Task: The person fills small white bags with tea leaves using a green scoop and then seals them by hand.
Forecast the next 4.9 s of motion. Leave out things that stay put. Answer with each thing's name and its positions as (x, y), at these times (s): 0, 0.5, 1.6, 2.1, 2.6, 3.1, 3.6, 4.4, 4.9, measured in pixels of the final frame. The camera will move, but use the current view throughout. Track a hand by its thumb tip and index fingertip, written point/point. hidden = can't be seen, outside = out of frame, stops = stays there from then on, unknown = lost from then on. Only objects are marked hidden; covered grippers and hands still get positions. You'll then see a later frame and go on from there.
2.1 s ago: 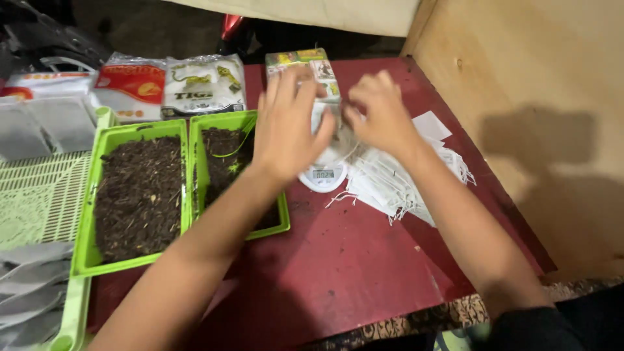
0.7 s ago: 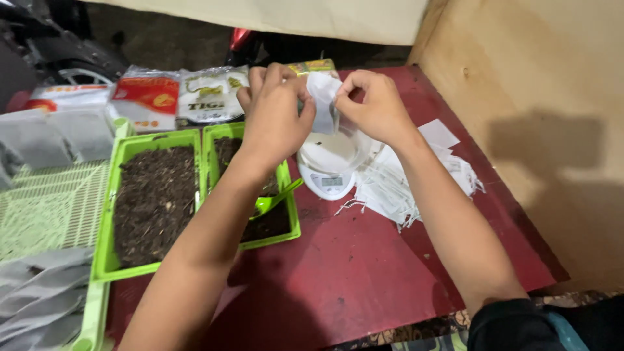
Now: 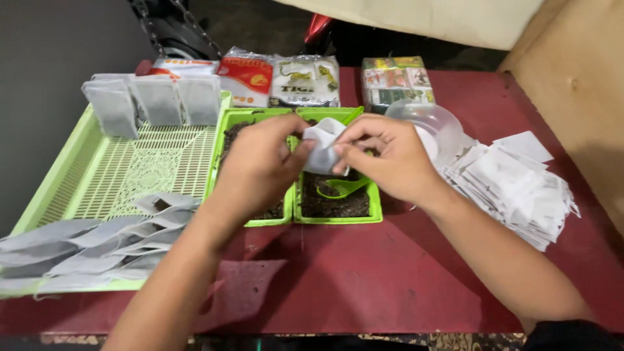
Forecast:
small white tea bag: (323, 145) (139, 164) (79, 235) (94, 228) hidden hidden hidden hidden hidden
left hand: (310, 145)/(312, 135) (140, 178)/(150, 152) (79, 226)/(101, 214) (85, 190)/(108, 199) (195, 172)/(204, 172) (438, 198)/(434, 190) (507, 187)/(513, 181) (491, 190)/(505, 175) (499, 182)/(497, 179)
right hand: (338, 152)/(335, 151) (167, 173)/(154, 165) (65, 234)/(101, 234) (85, 224)/(114, 222) (195, 206)/(207, 188) (437, 218)/(439, 192) (504, 195)/(520, 189) (527, 196)/(538, 193) (548, 190)/(551, 182)

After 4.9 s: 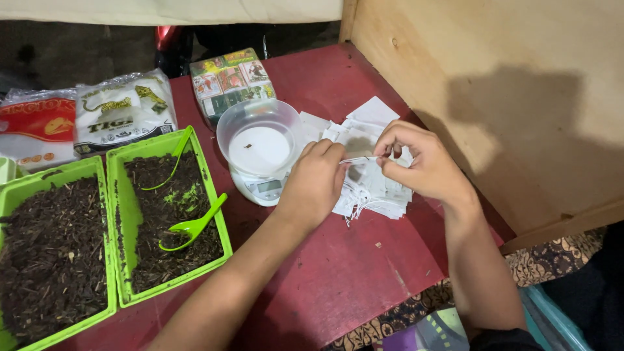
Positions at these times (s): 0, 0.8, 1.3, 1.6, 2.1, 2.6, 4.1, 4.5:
small white tea bag: (359, 164) (361, 165) (354, 164) (336, 182) (247, 237) (220, 236) (231, 269) (236, 264)
left hand: (343, 166)/(342, 163) (346, 171)/(343, 167) (339, 166)/(338, 162) (329, 189)/(327, 178) (246, 241)/(242, 246) (225, 258)/(214, 263) (236, 258)/(227, 245) (224, 249)/(217, 251)
right hand: (381, 163)/(378, 156) (380, 144)/(375, 142) (374, 142)/(370, 144) (355, 176)/(351, 170) (270, 255)/(257, 253) (260, 272)/(255, 262) (242, 278)/(236, 284) (254, 287)/(273, 285)

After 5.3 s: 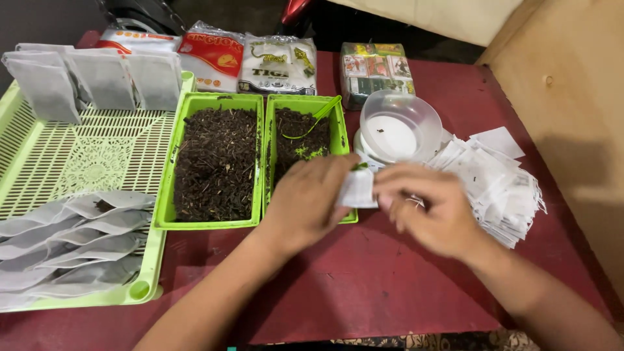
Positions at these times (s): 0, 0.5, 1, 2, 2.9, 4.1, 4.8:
small white tea bag: (355, 189) (305, 148) (299, 146) (296, 145) (286, 144) (284, 145) (290, 151)
green plastic scoop: (357, 167) (357, 167) (357, 167) (357, 167) (323, 134) (316, 175) (346, 134)
left hand: (348, 203)/(357, 159) (315, 163)/(294, 124) (310, 162)/(286, 123) (305, 158)/(284, 126) (300, 155)/(281, 130) (300, 153)/(281, 134) (304, 159)/(287, 141)
right hand: (386, 200)/(380, 203) (326, 106)/(327, 96) (329, 105)/(327, 97) (339, 119)/(350, 108) (347, 142)/(342, 140) (337, 163)/(326, 170) (379, 116)/(369, 118)

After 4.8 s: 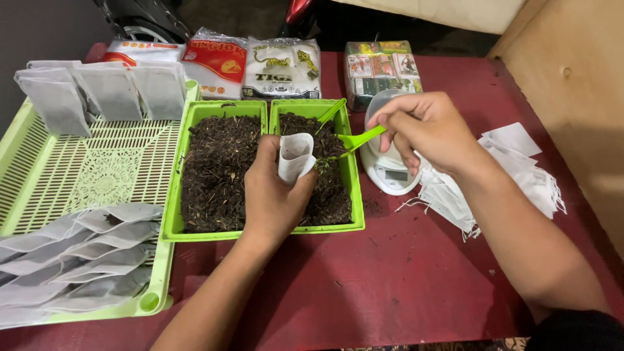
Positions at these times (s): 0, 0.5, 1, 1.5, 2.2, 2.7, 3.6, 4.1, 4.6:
small white tea bag: (294, 159) (299, 161) (306, 167) (308, 169) (306, 167) (307, 167) (308, 168) (307, 168) (303, 160)
green plastic scoop: (349, 144) (363, 103) (342, 128) (341, 130) (337, 120) (339, 120) (332, 119) (322, 126) (340, 112)
left hand: (309, 167)/(291, 149) (318, 171)/(300, 160) (319, 178)/(302, 167) (322, 183)/(301, 169) (323, 175)/(306, 161) (324, 174)/(304, 165) (324, 176)/(309, 162) (323, 172)/(321, 171) (325, 166)/(310, 163)
right hand: (385, 120)/(375, 122) (407, 60)/(393, 73) (371, 77)/(363, 98) (360, 82)/(357, 101) (364, 72)/(357, 91) (364, 81)/(357, 93) (365, 86)/(361, 95) (354, 109)/(347, 110) (361, 85)/(358, 91)

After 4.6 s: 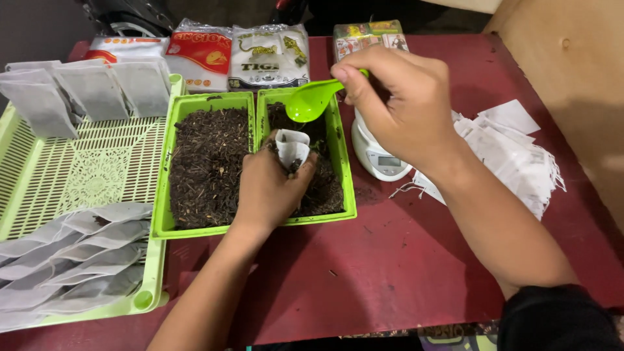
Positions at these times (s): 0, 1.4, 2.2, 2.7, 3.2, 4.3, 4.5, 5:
small white tea bag: (292, 150) (272, 141) (283, 112) (291, 123) (292, 128) (281, 119) stops
green plastic scoop: (317, 97) (306, 159) (334, 109) (332, 81) (317, 82) (315, 122) (323, 135) (313, 163)
left hand: (313, 155)/(299, 153) (292, 142)/(281, 145) (308, 119)/(289, 146) (312, 132)/(299, 134) (314, 135)/(294, 155) (306, 117)/(293, 125) (302, 117)/(291, 127) (304, 117)/(287, 131)
right hand: (339, 68)/(338, 74) (317, 139)/(309, 152) (355, 62)/(352, 84) (363, 33)/(362, 60) (350, 53)/(342, 63) (321, 97)/(325, 103) (326, 112)/(326, 119) (317, 138)/(310, 149)

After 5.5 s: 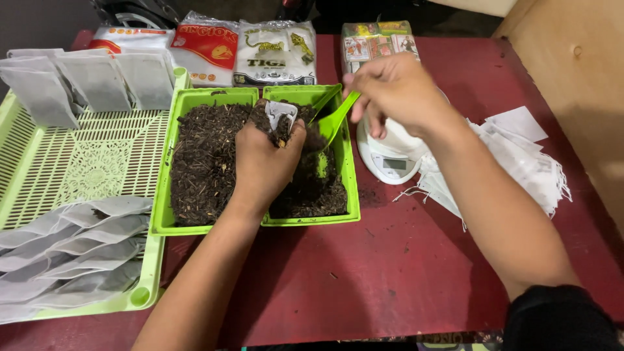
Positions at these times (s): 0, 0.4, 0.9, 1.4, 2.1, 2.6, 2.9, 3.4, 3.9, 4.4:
small white tea bag: (281, 117) (291, 123) (293, 125) (293, 125) (285, 119) (286, 120) (286, 120) (291, 122) (298, 126) (299, 128)
green plastic scoop: (330, 125) (332, 83) (317, 80) (310, 75) (316, 130) (308, 162) (310, 160) (328, 116) (335, 78) (322, 80)
left hand: (299, 123)/(293, 128) (306, 130)/(300, 128) (310, 131)/(301, 139) (309, 131)/(304, 141) (303, 120)/(294, 118) (306, 123)/(297, 126) (302, 121)/(301, 133) (307, 127)/(305, 124) (313, 133)/(310, 131) (314, 134)/(314, 135)
right hand: (345, 78)/(342, 96) (369, 33)/(362, 60) (358, 53)/(348, 60) (365, 55)/(350, 58) (324, 110)/(319, 118) (315, 137)/(308, 146) (319, 133)/(313, 143) (349, 73)/(348, 91) (375, 31)/(370, 58) (368, 46)/(362, 51)

